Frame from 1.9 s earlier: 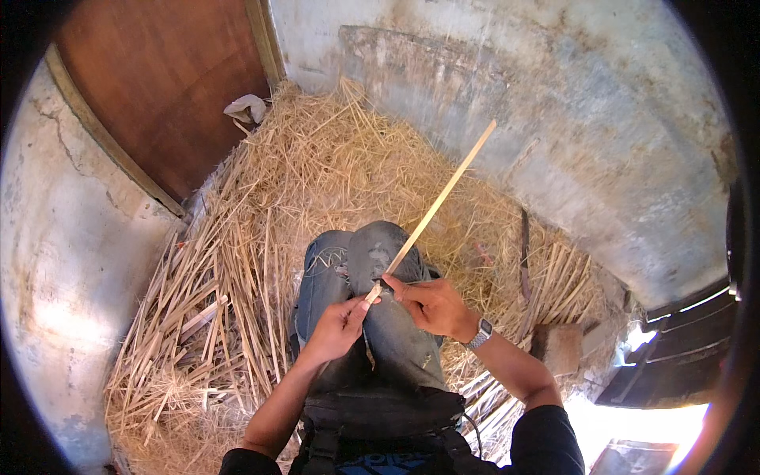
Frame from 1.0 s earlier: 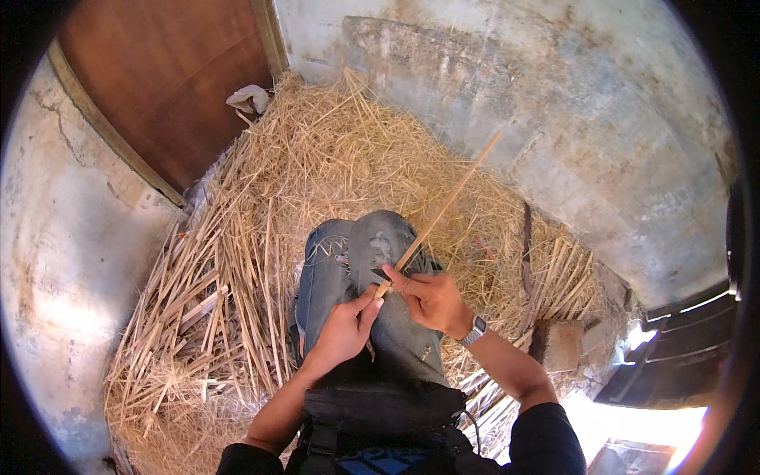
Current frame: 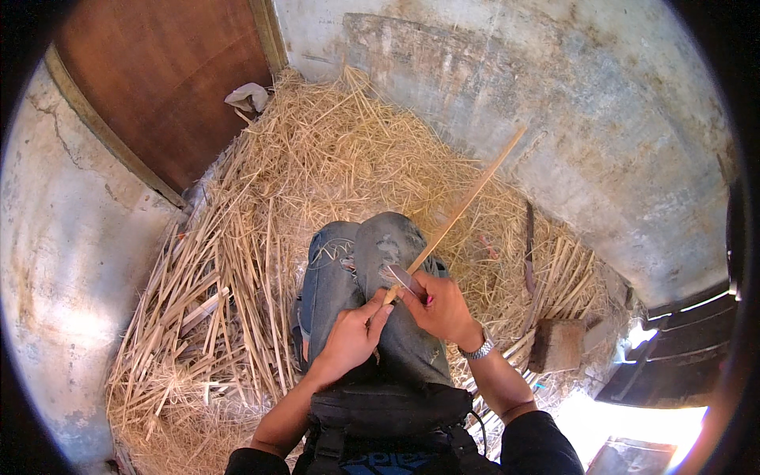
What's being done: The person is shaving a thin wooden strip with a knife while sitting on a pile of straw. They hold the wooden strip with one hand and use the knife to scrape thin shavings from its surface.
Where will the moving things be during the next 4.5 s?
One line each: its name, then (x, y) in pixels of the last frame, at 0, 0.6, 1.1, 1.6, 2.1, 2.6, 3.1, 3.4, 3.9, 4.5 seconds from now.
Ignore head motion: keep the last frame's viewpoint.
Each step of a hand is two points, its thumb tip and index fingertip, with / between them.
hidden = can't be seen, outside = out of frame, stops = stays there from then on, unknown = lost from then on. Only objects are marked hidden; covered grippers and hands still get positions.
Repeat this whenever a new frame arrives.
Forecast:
thin wooden strip: (437, 237) (432, 231) (433, 238) (433, 236) (431, 237) (430, 234) (428, 230) (422, 221) (199, 292) (175, 203)
small knife with pink handle: (410, 287) (486, 229) (457, 235) (438, 250) (408, 286) (422, 277) (425, 309) (413, 297) (433, 295) (399, 314)
left hand: (387, 311)/(383, 295) (383, 305)/(380, 290) (388, 311)/(381, 295) (390, 312)/(381, 297) (391, 311)/(387, 296) (389, 312)/(387, 294) (383, 305)/(383, 290) (374, 298)/(389, 296) (127, 252)/(139, 241) (95, 316)/(98, 281)
right hand: (404, 295)/(419, 295) (475, 234)/(493, 221) (443, 238)/(457, 243) (432, 246)/(435, 249) (412, 286)/(419, 289) (408, 285)/(421, 291) (401, 329)/(405, 322) (401, 300)/(407, 284) (412, 299)/(416, 295) (372, 318)/(370, 305)

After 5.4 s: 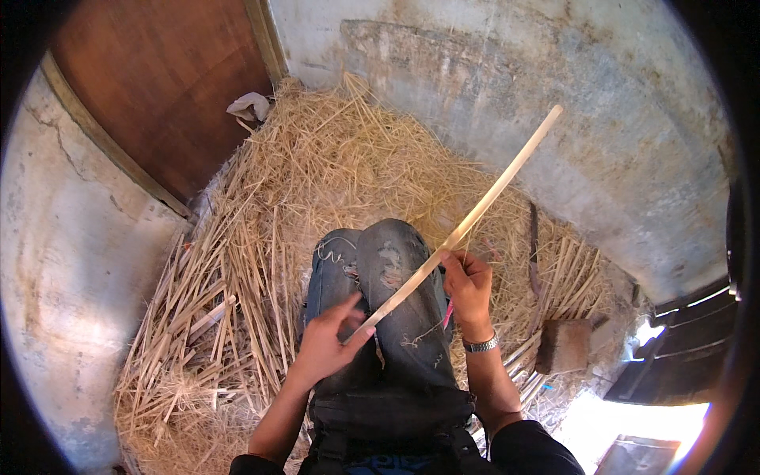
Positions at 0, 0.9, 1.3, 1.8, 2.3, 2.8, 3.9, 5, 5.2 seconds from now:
thin wooden strip: (451, 242) (432, 238) (422, 241) (398, 248) (406, 236) (417, 243) (415, 242) (419, 239) (421, 235)
small knife with pink handle: (451, 304) (410, 290) (408, 292) (514, 198) (454, 228) (415, 286) (453, 254) (463, 201) (448, 198)
left hand: (370, 328)/(362, 304) (386, 315)/(386, 312) (379, 316)/(383, 318) (339, 361)/(347, 363) (360, 325)/(372, 326) (377, 308)/(395, 316) (373, 322)/(385, 323) (372, 317)/(387, 319) (374, 315)/(387, 315)
right hand: (445, 253)/(440, 261) (414, 297)/(427, 303) (407, 295)/(426, 298) (511, 202)/(517, 204) (463, 235)/(462, 245) (415, 290)/(431, 292) (453, 253)/(456, 258) (469, 209)/(471, 216) (455, 207)/(461, 216)

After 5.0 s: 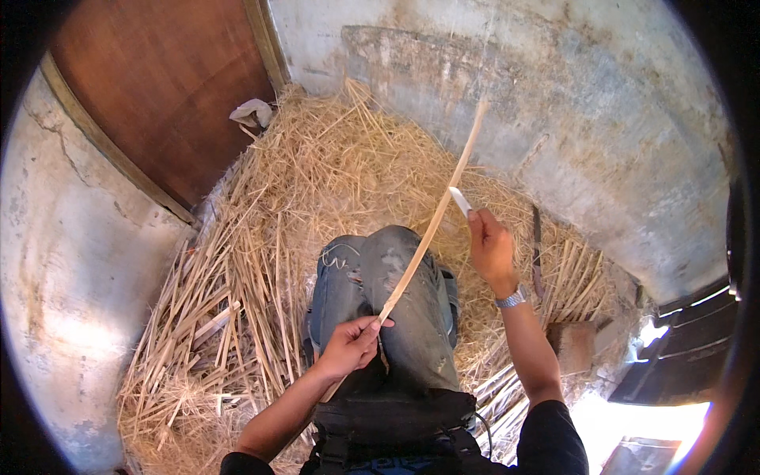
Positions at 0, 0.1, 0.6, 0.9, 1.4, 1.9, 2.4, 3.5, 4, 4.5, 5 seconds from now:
small knife with pink handle: (467, 208) (452, 205) (419, 282) (413, 304) (432, 248) (411, 280) (418, 277) (407, 265) (423, 287) (434, 233) (414, 279)
left hand: (377, 324)/(391, 326) (378, 321)/(392, 322) (385, 318)/(395, 316) (387, 309)/(399, 312) (394, 317)/(394, 304) (390, 312)/(403, 310) (393, 313)/(402, 302) (380, 305)/(397, 303) (381, 303)/(401, 301) (391, 307)/(403, 305) (388, 307)/(403, 305)
right hand: (472, 216)/(475, 223) (458, 213)/(464, 223) (423, 283)/(436, 292) (421, 301)/(435, 309) (436, 249)/(446, 263) (417, 282)/(430, 292) (411, 289)/(427, 292) (417, 267)/(430, 279) (427, 286)/(443, 302) (441, 239)/(449, 249) (421, 278)/(436, 284)

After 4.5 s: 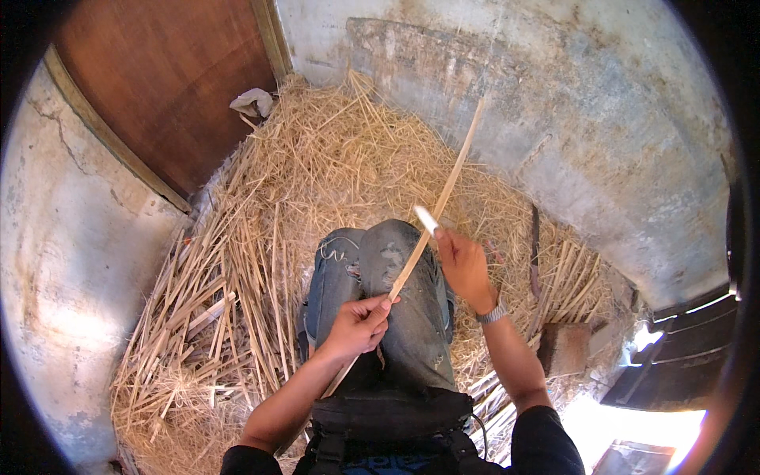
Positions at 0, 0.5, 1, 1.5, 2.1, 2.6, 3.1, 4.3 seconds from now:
small knife with pink handle: (433, 228) (412, 274) (399, 279) (454, 215) (441, 272) (464, 239) (410, 276) (409, 285)
left hand: (388, 302)/(400, 300) (386, 302)/(400, 300) (380, 299)/(397, 300) (395, 310)/(396, 302) (393, 306)/(400, 294) (372, 327)/(372, 310) (369, 332)/(366, 317) (373, 329)/(372, 329)
right hand: (441, 234)/(448, 245) (419, 273)/(434, 280) (410, 279)/(423, 284) (455, 227)/(464, 241) (440, 281)/(438, 294) (472, 256)/(476, 239) (414, 283)/(431, 284) (409, 293)/(430, 297)

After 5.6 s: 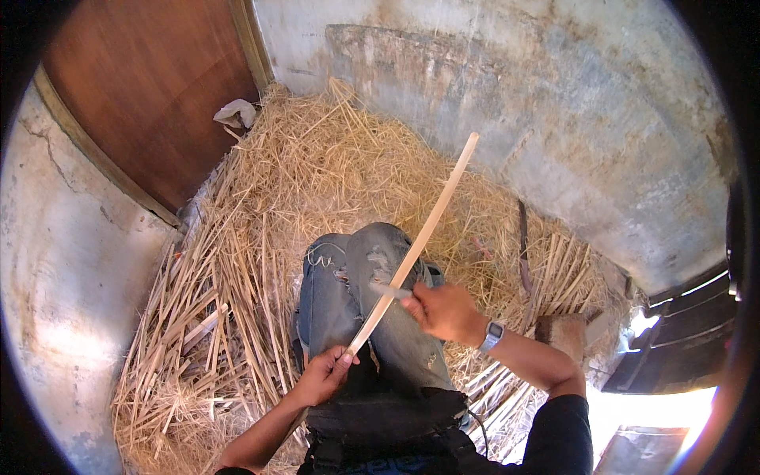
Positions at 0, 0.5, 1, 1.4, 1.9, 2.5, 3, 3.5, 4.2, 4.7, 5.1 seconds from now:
thin wooden strip: (413, 254) (407, 261) (404, 264) (402, 269) (389, 273) (394, 279) (387, 280) (388, 281) (390, 282) stops
small knife with pink handle: (401, 294) (461, 208) (403, 292) (457, 218) (455, 198) (397, 298) (396, 295) (405, 282) (465, 198) (485, 177) (518, 187)
left hand: (349, 358)/(355, 363) (345, 356)/(345, 367) (335, 367)/(334, 374) (330, 374)/(326, 381) (315, 381)/(315, 390) (349, 335)/(351, 356) (346, 333)/(347, 355) (341, 345)/(338, 366) (328, 356)/(326, 377) stops
right hand: (411, 294)/(427, 294) (465, 215)/(471, 217) (408, 295)/(427, 292) (449, 230)/(461, 237) (456, 207)/(466, 218) (401, 301)/(419, 302) (392, 302)/(416, 302) (415, 271)/(433, 278) (464, 194)/(475, 204) (478, 186)/(487, 188) (521, 201)/(526, 191)

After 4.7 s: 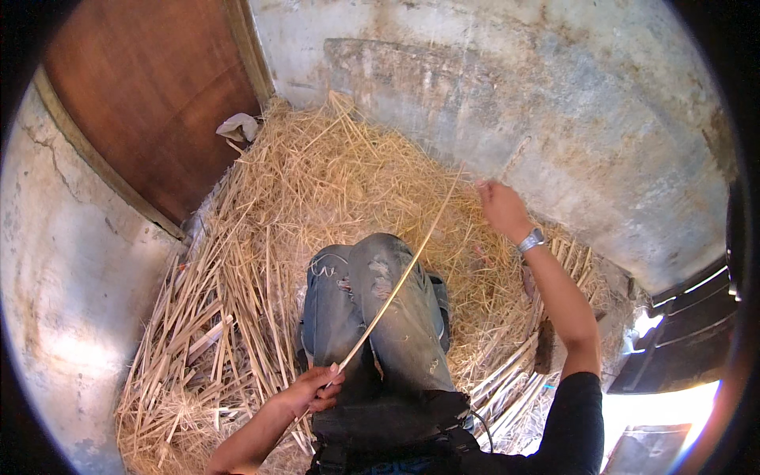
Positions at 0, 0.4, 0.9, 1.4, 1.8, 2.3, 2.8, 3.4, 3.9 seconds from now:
thin wooden strip: (395, 291) (396, 291) (397, 288) (401, 283) (399, 281) (397, 283) (398, 282) (406, 263) (406, 266)
small knife with pink handle: (481, 186) (514, 195) (496, 230) (481, 194) (462, 190) (408, 269) (387, 313) (439, 226) (407, 269)
left hand: (332, 363)/(330, 385) (330, 363)/(330, 384) (330, 364)/(332, 384) (332, 365)/(335, 384) (338, 353)/(338, 375) (346, 354)/(343, 377) (357, 341)/(356, 364) (371, 330)/(378, 344) (378, 324)/(379, 339)
right hand: (475, 195)/(483, 197) (517, 208)/(522, 198) (506, 230)/(506, 228) (486, 200)/(483, 193) (470, 196)/(464, 180) (430, 283)/(414, 262) (412, 323)/(392, 303) (449, 237)/(442, 218) (422, 282)/(409, 263)

